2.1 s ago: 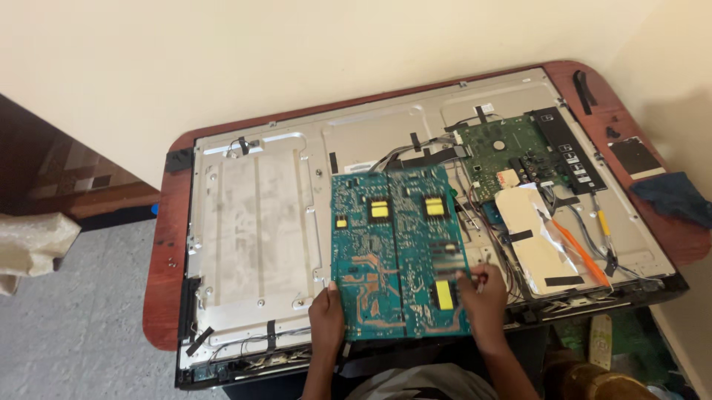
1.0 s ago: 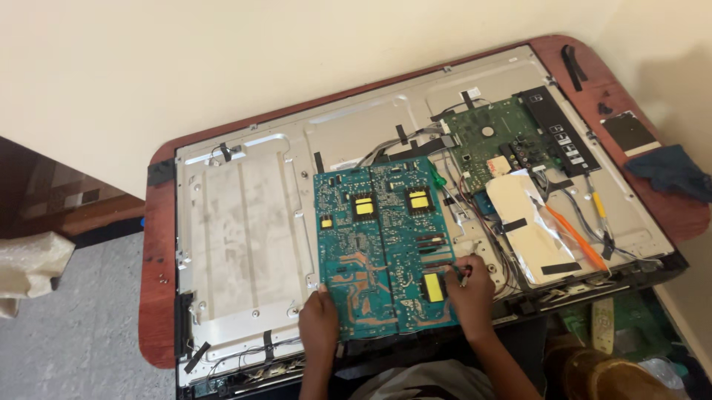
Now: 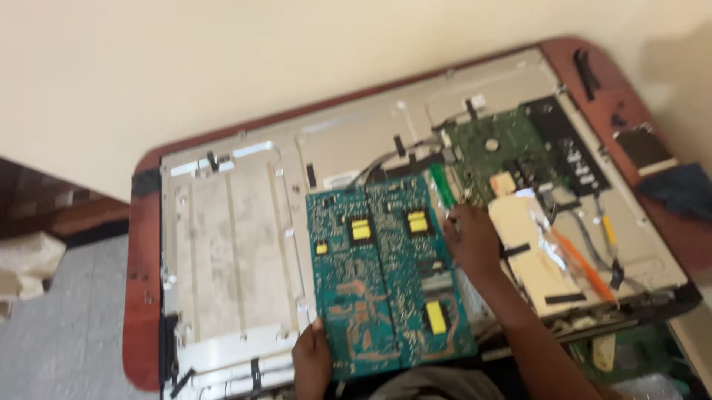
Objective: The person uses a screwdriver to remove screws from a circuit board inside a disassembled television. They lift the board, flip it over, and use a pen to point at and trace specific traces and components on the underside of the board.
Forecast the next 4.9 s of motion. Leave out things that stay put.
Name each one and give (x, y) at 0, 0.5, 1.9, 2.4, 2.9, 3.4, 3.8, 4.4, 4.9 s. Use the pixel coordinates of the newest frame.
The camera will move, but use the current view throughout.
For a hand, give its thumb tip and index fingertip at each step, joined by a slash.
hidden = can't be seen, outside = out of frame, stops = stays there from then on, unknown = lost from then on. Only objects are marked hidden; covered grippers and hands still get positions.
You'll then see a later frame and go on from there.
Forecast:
slim pen-like tool with metal tip: (456, 226) (444, 339) (406, 326) (408, 328) (406, 322) (401, 321) (399, 316) (399, 313) (408, 320)
left hand: (319, 321)/(328, 326) (344, 309)/(321, 291) (334, 316)/(330, 281) (332, 317)/(331, 282) (331, 314)/(326, 282) (330, 314)/(326, 283) (330, 314)/(329, 283) (330, 315)/(327, 284) (328, 302)/(323, 284)
right hand: (449, 222)/(455, 221) (422, 330)/(418, 312) (390, 324)/(390, 317) (393, 326)/(392, 319) (389, 316)/(392, 310) (384, 317)/(386, 308) (384, 317)/(385, 307) (386, 320)/(389, 305) (398, 321)/(395, 315)

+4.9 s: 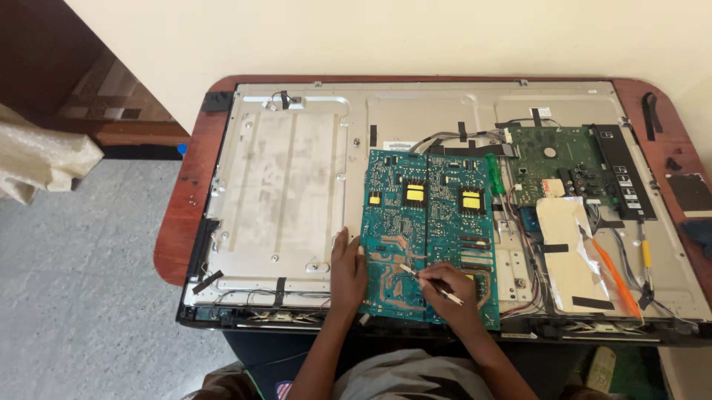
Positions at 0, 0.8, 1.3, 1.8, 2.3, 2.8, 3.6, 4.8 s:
slim pen-like tool with metal tip: (432, 284) (449, 287) (446, 287) (425, 309) (447, 281) (440, 272) (440, 273) (447, 272)
left hand: (358, 252)/(358, 236) (366, 250)/(355, 230) (408, 278)/(411, 254) (422, 289)/(430, 268) (416, 276)/(404, 245) (426, 282)/(403, 238) (425, 283)/(407, 237) (427, 276)/(406, 237)
right hand: (422, 283)/(421, 277) (445, 289)/(446, 276) (434, 292)/(441, 277) (451, 295)/(431, 298) (448, 294)/(449, 270) (434, 288)/(444, 256) (428, 288)/(439, 264) (454, 284)/(443, 259)

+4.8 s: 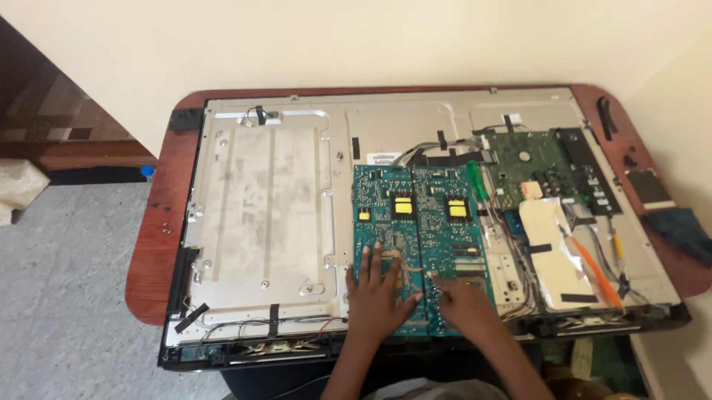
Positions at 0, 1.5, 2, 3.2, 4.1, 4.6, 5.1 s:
slim pen-like tool with metal tip: (438, 287) (437, 263) (436, 263) (429, 261) (447, 265) (431, 258) (428, 258)
left hand: (420, 294)/(397, 254) (420, 288)/(400, 250) (375, 277)/(377, 241) (373, 274)/(375, 244) stops
right hand: (446, 299)/(433, 274) (465, 276)/(425, 263) (462, 283)/(425, 264) (462, 272)/(422, 259) (446, 268)/(430, 259) (454, 265)/(422, 259) (457, 268)/(421, 261)

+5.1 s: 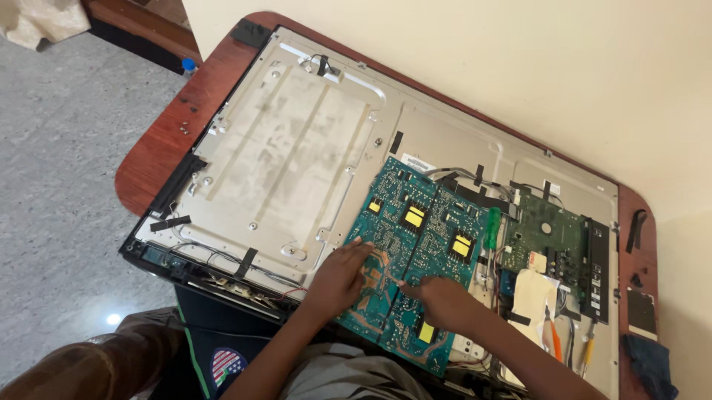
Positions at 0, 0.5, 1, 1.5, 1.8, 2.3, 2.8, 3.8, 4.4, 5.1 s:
slim pen-like tool with metal tip: (411, 288) (407, 283) (408, 284) (402, 284) (405, 284) (398, 279) (420, 291) (416, 285) (411, 281) (403, 280)
right hand: (434, 311)/(403, 287) (429, 303)/(399, 279) (434, 308)/(402, 283) (420, 306)/(392, 275) (424, 307)/(395, 282) (416, 300)/(389, 271) (424, 299)/(415, 284) (424, 300)/(406, 280) (429, 300)/(403, 280) (427, 305)/(395, 278)

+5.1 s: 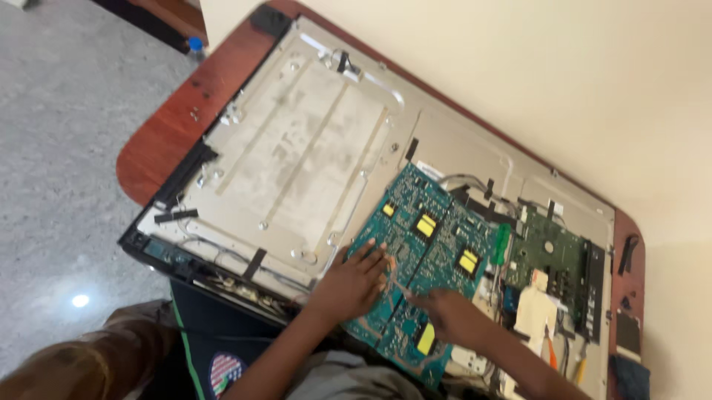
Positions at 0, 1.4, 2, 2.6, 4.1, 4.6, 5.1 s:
slim pen-like tool with metal tip: (415, 298) (416, 298) (417, 302) (415, 300) (416, 301) (418, 290) (448, 296)
right hand: (438, 326)/(406, 295) (436, 322)/(408, 297) (433, 326)/(404, 295) (434, 322)/(405, 292) (433, 319)/(405, 292) (434, 315)/(403, 287) (448, 307)/(440, 269)

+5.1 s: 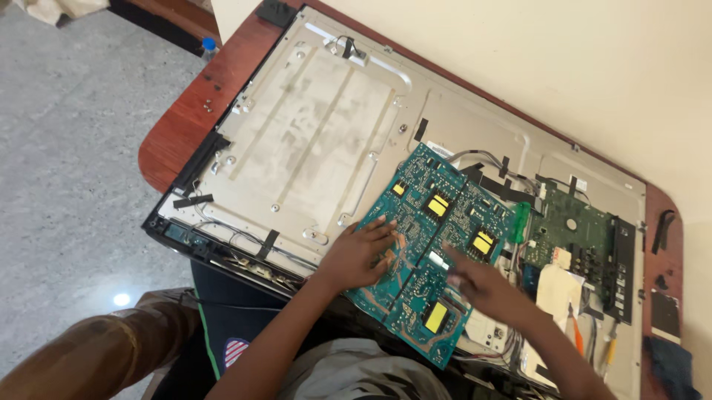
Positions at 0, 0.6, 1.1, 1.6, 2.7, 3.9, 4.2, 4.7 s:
slim pen-like tool with metal tip: (451, 268) (427, 274) (424, 275) (407, 259) (422, 275) (415, 267) stops
right hand: (450, 278)/(442, 242) (437, 292)/(419, 272) (439, 295)/(415, 274) (428, 287)/(404, 259) (438, 294)/(412, 270) (432, 290)/(409, 266) stops

